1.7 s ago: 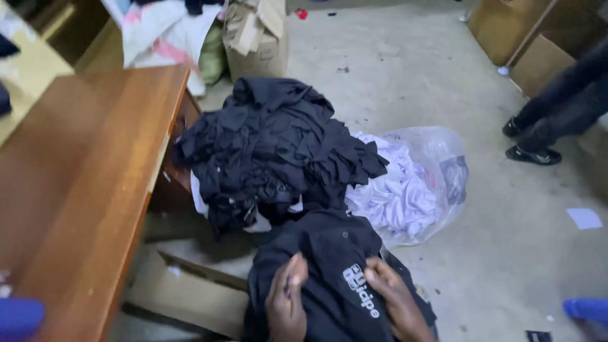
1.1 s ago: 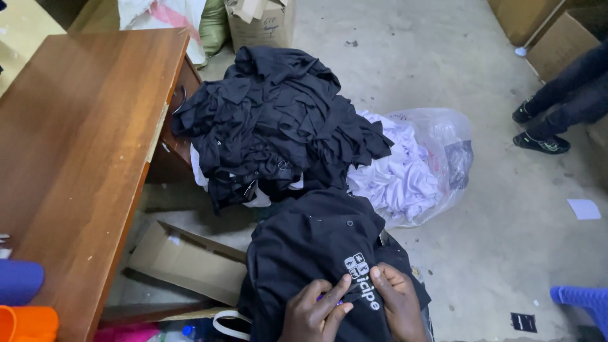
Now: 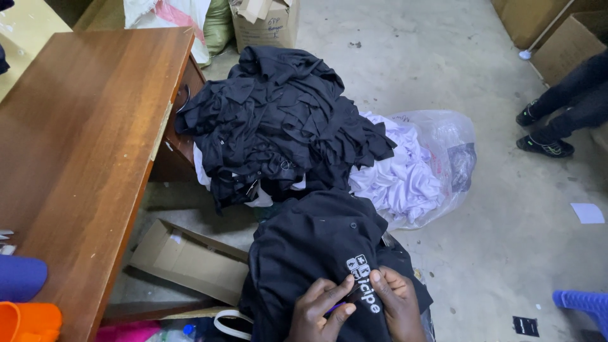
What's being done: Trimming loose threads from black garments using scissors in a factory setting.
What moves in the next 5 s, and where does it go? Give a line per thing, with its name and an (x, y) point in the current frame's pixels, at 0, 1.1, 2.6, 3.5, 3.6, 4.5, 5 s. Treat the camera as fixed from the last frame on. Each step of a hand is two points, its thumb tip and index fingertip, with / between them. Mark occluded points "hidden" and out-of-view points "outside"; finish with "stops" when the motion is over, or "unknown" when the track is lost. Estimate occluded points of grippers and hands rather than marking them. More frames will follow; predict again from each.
purple-handled thread snips: (340, 305) (330, 279) (333, 278) (331, 278) (330, 277) (342, 315) (342, 315)
left hand: (352, 304)/(351, 278) (335, 289)/(355, 277) (344, 285)/(353, 280) (339, 282)/(354, 280) (340, 283)/(353, 280) (360, 315)/(354, 291) (356, 314)/(354, 291)
right hand: (370, 271)/(378, 294) (369, 276)/(373, 291) (363, 274)/(366, 290) (363, 276)/(368, 293) (362, 275)/(366, 292) (369, 270)/(372, 284) (370, 271)/(375, 284)

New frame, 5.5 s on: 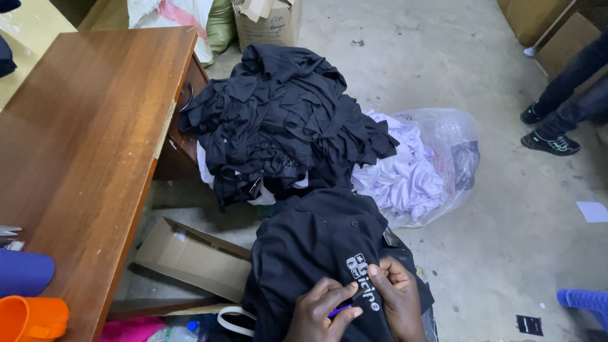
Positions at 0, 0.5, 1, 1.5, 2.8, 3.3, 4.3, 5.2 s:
purple-handled thread snips: (342, 309) (345, 302) (346, 298) (342, 285) (346, 289) stops
left hand: (359, 307)/(355, 286) (357, 301)/(354, 288) (356, 297)/(351, 286) (349, 296)/(358, 279) (350, 294)/(358, 277) (350, 292)/(358, 275) (349, 294)/(357, 277) (353, 289)/(355, 280)

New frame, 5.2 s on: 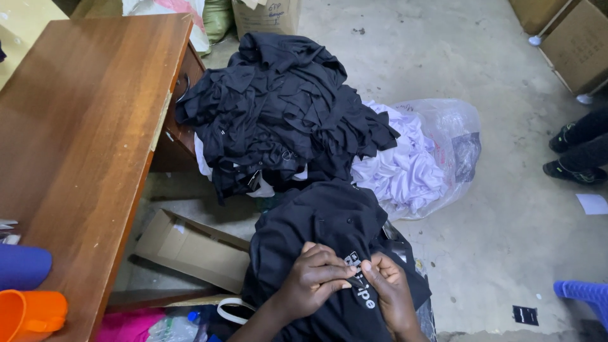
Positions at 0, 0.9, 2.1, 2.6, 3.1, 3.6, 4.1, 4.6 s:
purple-handled thread snips: (349, 281) (351, 280) (340, 299) (339, 299) (350, 290) (351, 287) (349, 304) (349, 303)
left hand: (351, 282)/(353, 273) (351, 283)/(357, 270) (352, 298)/(351, 277) (352, 298)/(352, 275) (354, 291)/(355, 279) (350, 287)/(351, 275) (359, 304)/(359, 285) (359, 304)/(358, 285)
right hand: (363, 263)/(367, 274) (363, 263)/(368, 277) (376, 254)/(372, 265) stops

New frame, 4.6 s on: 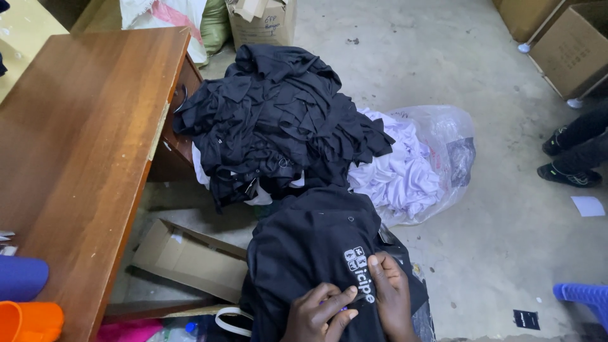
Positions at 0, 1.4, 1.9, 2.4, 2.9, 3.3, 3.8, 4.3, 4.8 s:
purple-handled thread snips: (346, 308) (349, 303) (344, 308) (343, 309) (348, 301) (338, 284) (255, 242) (297, 256) (344, 331)
left hand: (355, 309)/(354, 290) (356, 305)/(358, 293) (355, 308)/(353, 291) (355, 308)/(353, 289) (354, 303)/(353, 289) (374, 318)/(339, 255) (283, 245)/(283, 234) (316, 257)/(326, 245) outside/(374, 339)
right hand: (373, 257)/(368, 271) (370, 257)/(370, 274) (371, 258)/(369, 273) (370, 258)/(370, 274) (371, 259)/(370, 274) (363, 235)/(361, 244) (339, 307)/(341, 264) (424, 283)/(412, 283) (385, 264)/(364, 248)

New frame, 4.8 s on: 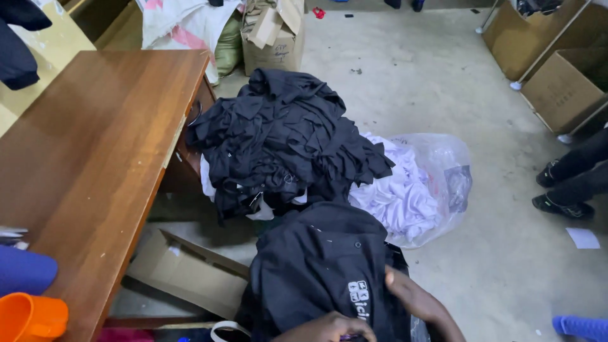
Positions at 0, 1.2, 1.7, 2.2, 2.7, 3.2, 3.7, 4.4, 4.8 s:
black garment with white embroidery: (328, 271) (324, 265) (322, 262) stops
purple-handled thread snips: (348, 336) (303, 291) (336, 287) (335, 286) (336, 283) (333, 277) (333, 277) (331, 286) (331, 283)
left hand: outside (318, 287)/(318, 270) (334, 294)/(332, 266) (335, 291)/(330, 266) (336, 289)/(330, 264) (332, 283)/(327, 262) (331, 285)/(330, 263) stops
right hand: (387, 275)/(366, 261) (353, 274)/(352, 253) (347, 293)/(357, 265) (346, 291)/(360, 261) (344, 290)/(359, 259) (346, 290)/(360, 264) (350, 285)/(364, 257) (349, 284)/(367, 249) (349, 283)/(367, 248)

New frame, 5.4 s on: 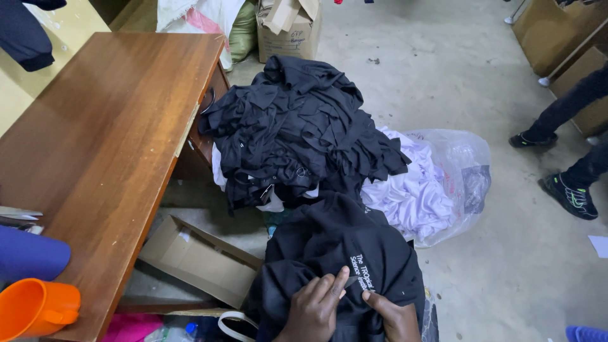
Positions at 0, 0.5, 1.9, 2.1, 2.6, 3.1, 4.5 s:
purple-handled thread snips: (347, 285) (359, 305) (351, 302) (350, 301) (346, 303) (343, 295) (347, 295)
left hand: (340, 288)/(347, 267) (353, 306)/(358, 288) (344, 306)/(347, 284) (344, 304)/(347, 282) (340, 300)/(352, 286) (338, 299)/(340, 280) (338, 299)/(346, 279)
right hand: (364, 289)/(383, 253) (382, 271)/(393, 248) (374, 285)/(391, 249) (375, 285)/(392, 250) (374, 285)/(389, 252) (374, 287)/(387, 265) (377, 290)/(390, 266)

